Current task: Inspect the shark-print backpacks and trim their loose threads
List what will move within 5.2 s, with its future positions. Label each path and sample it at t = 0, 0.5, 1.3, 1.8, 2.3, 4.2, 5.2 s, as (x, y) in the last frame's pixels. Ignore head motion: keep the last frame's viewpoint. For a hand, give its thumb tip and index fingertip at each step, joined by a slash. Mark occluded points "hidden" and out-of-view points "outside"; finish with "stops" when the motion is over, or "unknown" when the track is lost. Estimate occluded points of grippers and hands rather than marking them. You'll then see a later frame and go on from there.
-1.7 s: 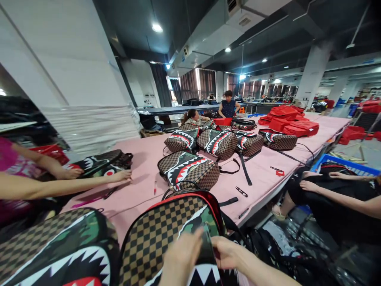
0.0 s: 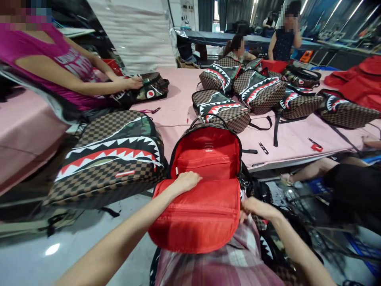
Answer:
checkered and camouflage shark-print backpack: (202, 183) (203, 183) (208, 185) (207, 184) (208, 184) (201, 182) (228, 188)
small black thread snips: (264, 149) (264, 149) (275, 152) (215, 166) (218, 168) (243, 184) (254, 180)
left hand: (202, 178)/(198, 182) (202, 178)/(199, 184) (200, 178)/(198, 164) (201, 178)/(199, 165) (194, 173)/(186, 168) unknown
right hand: (240, 200)/(238, 213) (254, 151)/(253, 148) (269, 158)/(268, 156) (218, 167)/(212, 165) (221, 169)/(217, 168) (245, 180)/(241, 181) (264, 181)/(250, 161)

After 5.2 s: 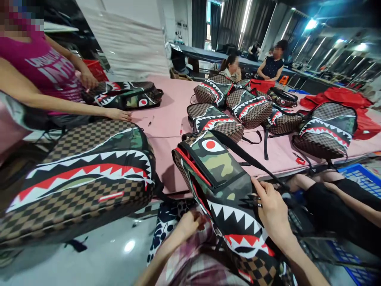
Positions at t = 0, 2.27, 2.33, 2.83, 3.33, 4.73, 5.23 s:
checkered and camouflage shark-print backpack: (229, 207) (245, 181) (246, 183) (247, 191) (238, 196) (210, 228) (210, 237)
small black thread snips: (256, 199) hidden hidden (295, 187) (290, 189) (227, 219) (231, 224)
right hand: (264, 199)/(251, 179) (258, 187)/(250, 183) (250, 203)/(240, 196) (295, 188)/(290, 183) (282, 186)/(276, 186) (219, 226)/(218, 225) (220, 233)/(220, 229)

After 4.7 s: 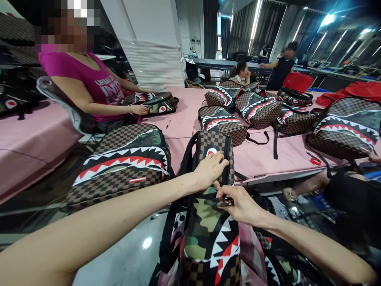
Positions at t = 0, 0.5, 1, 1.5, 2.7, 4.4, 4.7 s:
checkered and camouflage shark-print backpack: (213, 208) (211, 212) (210, 206) (205, 211) (202, 207) (211, 190) (216, 196)
small black thread snips: (227, 200) (230, 204) hidden hidden (209, 228) (242, 214) (250, 196)
left hand: (223, 186)/(226, 167) (218, 200)/(214, 194) (203, 214)/(204, 214) (193, 238)/(199, 233) (205, 228)/(203, 230) unknown
right hand: (220, 205)/(219, 204) (220, 210)/(221, 207) (224, 216)/(216, 217) (220, 237)/(208, 233) (211, 220)/(199, 218) (235, 209)/(220, 200) (240, 198)/(229, 195)

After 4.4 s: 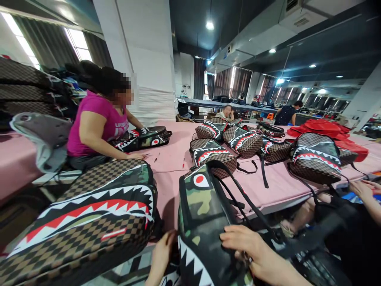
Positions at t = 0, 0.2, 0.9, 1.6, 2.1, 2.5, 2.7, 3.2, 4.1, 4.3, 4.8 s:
checkered and camouflage shark-print backpack: (210, 230) (214, 238) (221, 253) (223, 251) (224, 249) (222, 242) (221, 242) (221, 243) (209, 243) (209, 241) (211, 235)
small black thread snips: (246, 257) (251, 232) (227, 230) (231, 232) (234, 232) hidden hidden hidden (223, 212) (223, 202) (216, 211)
right hand: (237, 252)/(221, 242) (241, 236)/(228, 234) (226, 233)/(217, 228) (224, 242)/(221, 235) (232, 250)/(230, 236) (242, 265)/(241, 274) (241, 268)/(240, 275) (241, 265)/(233, 266) (216, 213)/(216, 218) (215, 204)/(217, 209) (220, 214)/(218, 211)

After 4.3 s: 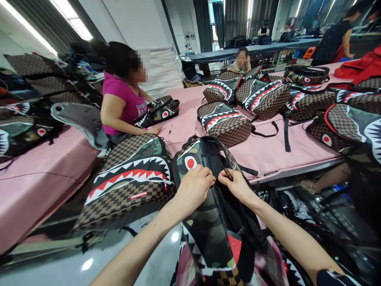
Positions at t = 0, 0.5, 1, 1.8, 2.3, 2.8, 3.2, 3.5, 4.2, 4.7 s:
checkered and camouflage shark-print backpack: (213, 211) (215, 206) (216, 207) (216, 206) (216, 207) (215, 209) (213, 213) (208, 208) (216, 143) (202, 143)
small black thread snips: (228, 175) (220, 184) (216, 181) (216, 181) (218, 180) (248, 172) (240, 154) (235, 155) (285, 131) (225, 126)
left hand: (214, 181)/(213, 184) (208, 168)/(208, 174) (212, 168)/(212, 174) (212, 168)/(212, 174) (214, 170)/(215, 175) (152, 209)/(144, 222) (167, 180)/(173, 182) (185, 170)/(188, 175) (202, 165)/(202, 159) (198, 166)/(199, 158)
right hand: (218, 178)/(221, 182) (224, 187)/(223, 183) (218, 183)/(217, 182) (218, 183)/(217, 181) (217, 182)/(217, 181) (248, 177)/(247, 173) (231, 154)/(232, 156) (223, 154)/(223, 156) (265, 134)/(262, 125) (225, 130)/(212, 119)

